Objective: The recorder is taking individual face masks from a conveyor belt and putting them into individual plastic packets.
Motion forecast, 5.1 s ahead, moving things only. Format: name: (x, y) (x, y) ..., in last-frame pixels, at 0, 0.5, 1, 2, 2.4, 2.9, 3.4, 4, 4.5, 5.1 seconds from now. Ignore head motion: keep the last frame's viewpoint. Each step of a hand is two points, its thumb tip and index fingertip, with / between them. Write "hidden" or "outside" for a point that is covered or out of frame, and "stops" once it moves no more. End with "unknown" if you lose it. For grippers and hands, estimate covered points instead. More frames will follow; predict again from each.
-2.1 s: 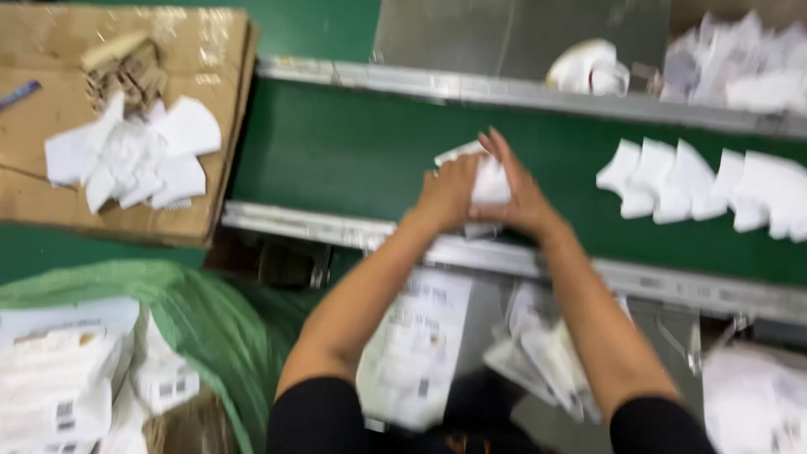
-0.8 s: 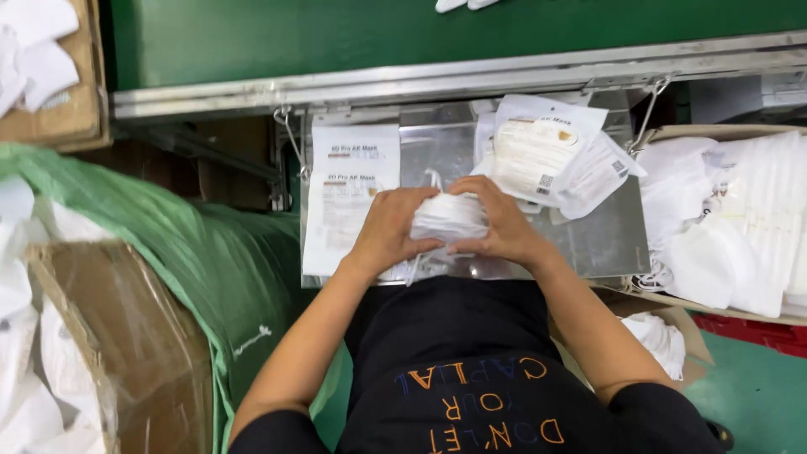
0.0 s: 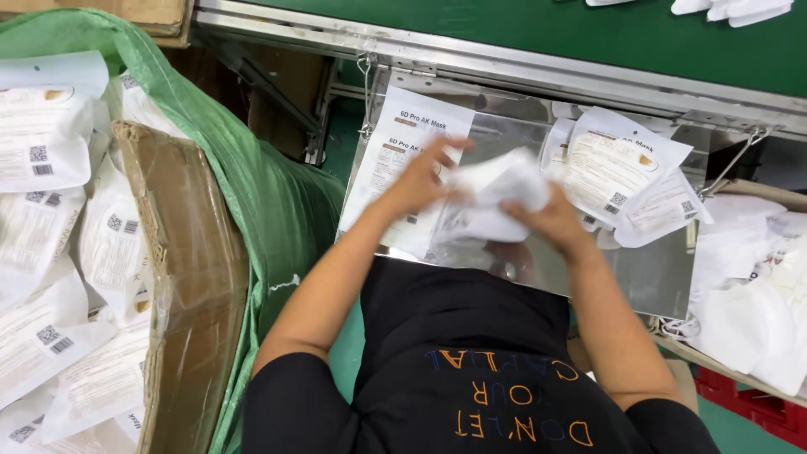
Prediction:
stack of white face masks: (498, 195) (520, 136) (540, 94) (525, 104) (517, 112) (506, 168) hidden hidden hidden hidden
printed plastic mask packet: (397, 189) (464, 160) (483, 139) (492, 169) (492, 153) (482, 200) (485, 182) (507, 177) (475, 163) (504, 170)
printed plastic mask packet: (612, 164) (612, 164) (612, 164) (612, 164) (612, 164) (612, 164) (612, 164) (612, 164) (612, 164) (664, 156)
left hand: (466, 192)/(465, 145) (457, 168)/(469, 153) (482, 160)/(478, 138) (513, 175)/(523, 164) (504, 149)/(486, 103) (519, 182)/(507, 138) (491, 150)/(485, 149) (519, 139)/(526, 129) (489, 112)/(485, 112) (565, 162)/(551, 128)
right hand: (503, 209)/(507, 179) (513, 152)/(513, 131) (516, 129)/(521, 109) (528, 144)/(520, 91) (538, 158)/(528, 115) (522, 194)/(509, 179) (494, 163)/(495, 143) (516, 153)/(523, 144) (515, 197)/(513, 188) (670, 171)/(737, 142)

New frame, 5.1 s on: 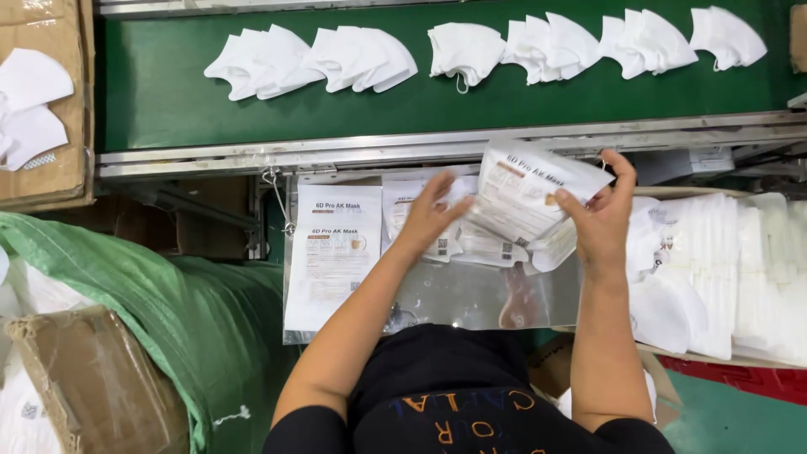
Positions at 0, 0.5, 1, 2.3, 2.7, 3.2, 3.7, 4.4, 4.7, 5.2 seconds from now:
stack of white face masks: (262, 63) (262, 63) (262, 63) (258, 78) (351, 96) (415, 82) (431, 92) (457, 30) (378, 50) (371, 104)
printed plastic mask packet: (532, 193) (442, 238) (431, 250) hidden hidden hidden hidden hidden hidden hidden
left hand: (471, 202)/(452, 172) (448, 210)/(445, 202) (440, 216)/(435, 209) (248, 78)/(255, 92) (342, 101)/(335, 89) (414, 123)/(399, 47) (420, 148)/(413, 61) (339, 39)/(307, 8) (257, 39)/(250, 31) (391, 149)/(366, 57)
right hand: (554, 192)/(599, 153) (458, 240)/(456, 204) (450, 235)/(464, 231) (294, 109)/(293, 73) (439, 97)/(480, 53) (445, 125)/(480, 10) (431, 119)/(441, 63) (434, 53)/(445, 30) (416, 56)/(402, 43) (386, 144)/(387, 74)

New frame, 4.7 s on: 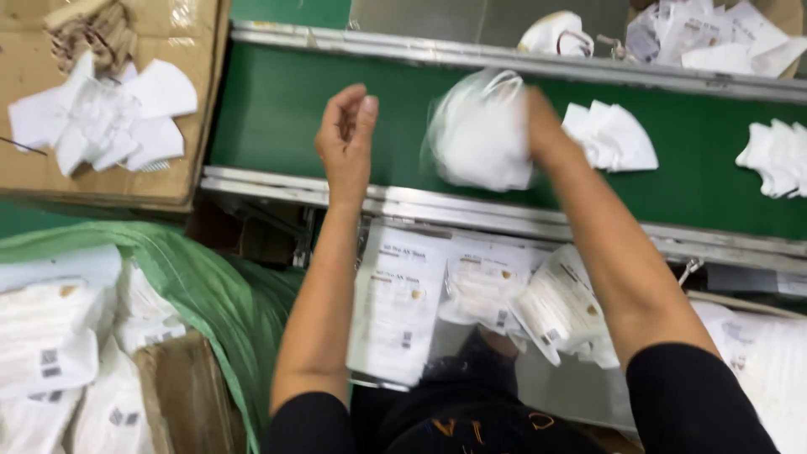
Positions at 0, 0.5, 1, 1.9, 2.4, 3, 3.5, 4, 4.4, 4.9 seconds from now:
stack of white face masks: (482, 132) (460, 177) (436, 169) (445, 133) (436, 172) (501, 249) (511, 266) (486, 277) (548, 352) (450, 260)
printed plastic mask packet: (393, 322) (393, 322) (393, 322) (393, 322) (393, 322) (384, 326) (400, 289) (454, 318) (410, 293) (421, 309)
left hand: (373, 104)/(366, 95) (463, 212)/(458, 128) (441, 202)/(428, 137) (451, 162)/(437, 104) (447, 190)/(438, 146) (392, 282)/(390, 275) (399, 282)/(398, 277) (445, 288)/(442, 278) (441, 278)/(441, 273) (465, 296)/(465, 290)
right hand: (506, 134)/(493, 120) (459, 207)/(473, 144) (432, 186)/(448, 146) (463, 154)/(473, 134) (446, 191)/(448, 158) (517, 220)/(525, 196) (509, 238)/(519, 209) (463, 273)/(466, 232) (520, 254)/(526, 220) (459, 244)/(461, 217)

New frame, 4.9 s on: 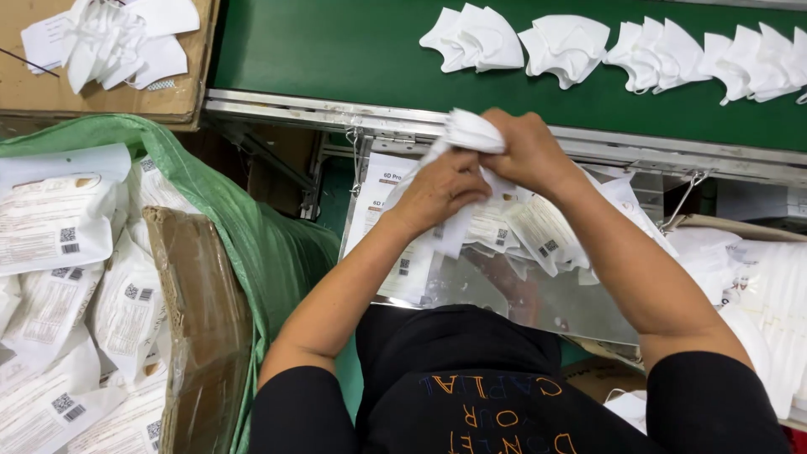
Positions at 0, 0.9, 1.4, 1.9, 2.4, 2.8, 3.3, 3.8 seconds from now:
stack of white face masks: (473, 136) (507, 136) (499, 190) hidden hidden hidden hidden hidden
stack of white face masks: (473, 39) (473, 39) (473, 39) (473, 39) (473, 39) (473, 39) (473, 39) (358, 51)
printed plastic mask packet: (441, 202) (469, 193) (485, 212) (495, 222) (480, 222) (484, 194) (502, 222) (502, 222)
left hand: (484, 203)/(485, 196) (492, 178)/(483, 116) (490, 207)/(479, 174) (491, 211)/(488, 202) (471, 184)/(465, 181) (471, 174)/(455, 166) (354, 67)/(352, 73) (351, 58)/(313, 56)
right hand: (479, 156)/(482, 130) (527, 179)/(506, 147) (529, 228)/(513, 205) (515, 215)/(500, 200) (474, 193)/(481, 175) (611, 178)/(609, 176) (606, 48)/(621, 37) (418, 85)/(425, 52)

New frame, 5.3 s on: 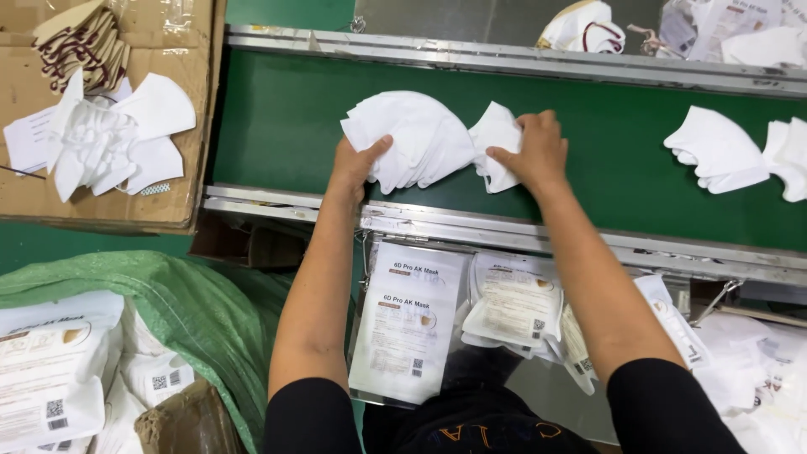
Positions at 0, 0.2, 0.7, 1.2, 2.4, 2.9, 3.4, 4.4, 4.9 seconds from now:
stack of white face masks: (410, 139) (411, 142) (412, 139) (488, 132) (486, 169) (477, 158) (462, 337) (482, 319) (532, 241)
printed plastic mask packet: (401, 340) (401, 340) (401, 340) (401, 340) (401, 340) (401, 340) (401, 340) (401, 340) (419, 297)
left hand: (390, 140)/(378, 126) (391, 143)/(380, 128) (401, 146)/(392, 131) (475, 157)/(463, 95) (485, 171)/(476, 122) (373, 196)/(360, 179) (453, 357)/(461, 298) (450, 286)/(440, 246) (415, 286)/(416, 279)
right hand: (497, 150)/(525, 121) (515, 129)/(536, 107) (539, 146)/(539, 134) (497, 169)/(571, 74) (483, 155)/(488, 129) (485, 172)/(485, 149) (459, 354)/(467, 316) (490, 332)/(488, 274) (538, 249)/(542, 202)

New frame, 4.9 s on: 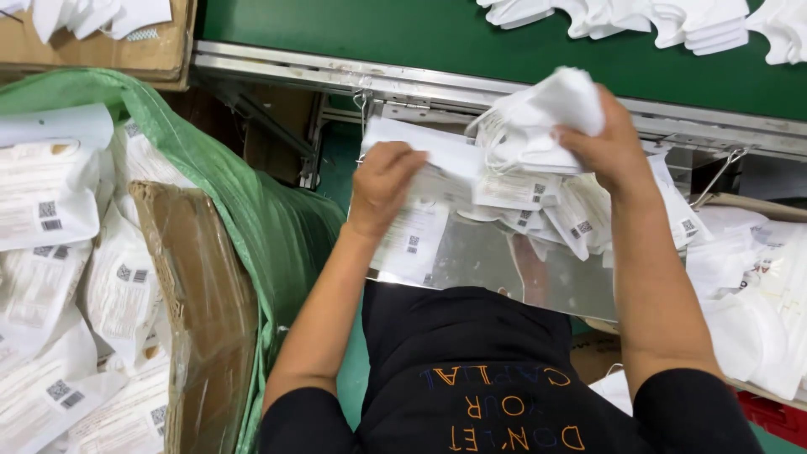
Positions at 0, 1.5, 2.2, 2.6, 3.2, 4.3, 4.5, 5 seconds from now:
stack of white face masks: (545, 122) (515, 120) (521, 146) (506, 157) hidden hidden hidden hidden
printed plastic mask packet: (431, 170) (480, 213) (473, 219) (474, 203) (496, 207) (518, 195) (485, 122) (501, 132)
printed plastic mask packet: (583, 212) (583, 212) (583, 212) (583, 212) (583, 212) (583, 212) (583, 212) (604, 145)
left hand: (426, 170)/(428, 162) (495, 182)/(502, 172) (498, 182)/(504, 162) (497, 181)/(475, 143) (502, 195)/(491, 164) (479, 136)/(474, 129) (442, 92)/(451, 102) (474, 132)/(441, 96)
right hand: (549, 133)/(556, 89) (520, 139)/(512, 106) (537, 182)/(510, 139) (520, 191)/(504, 165) (518, 198)/(506, 179) (541, 222)/(531, 218) (647, 228)/(645, 224) (613, 160)/(630, 129)

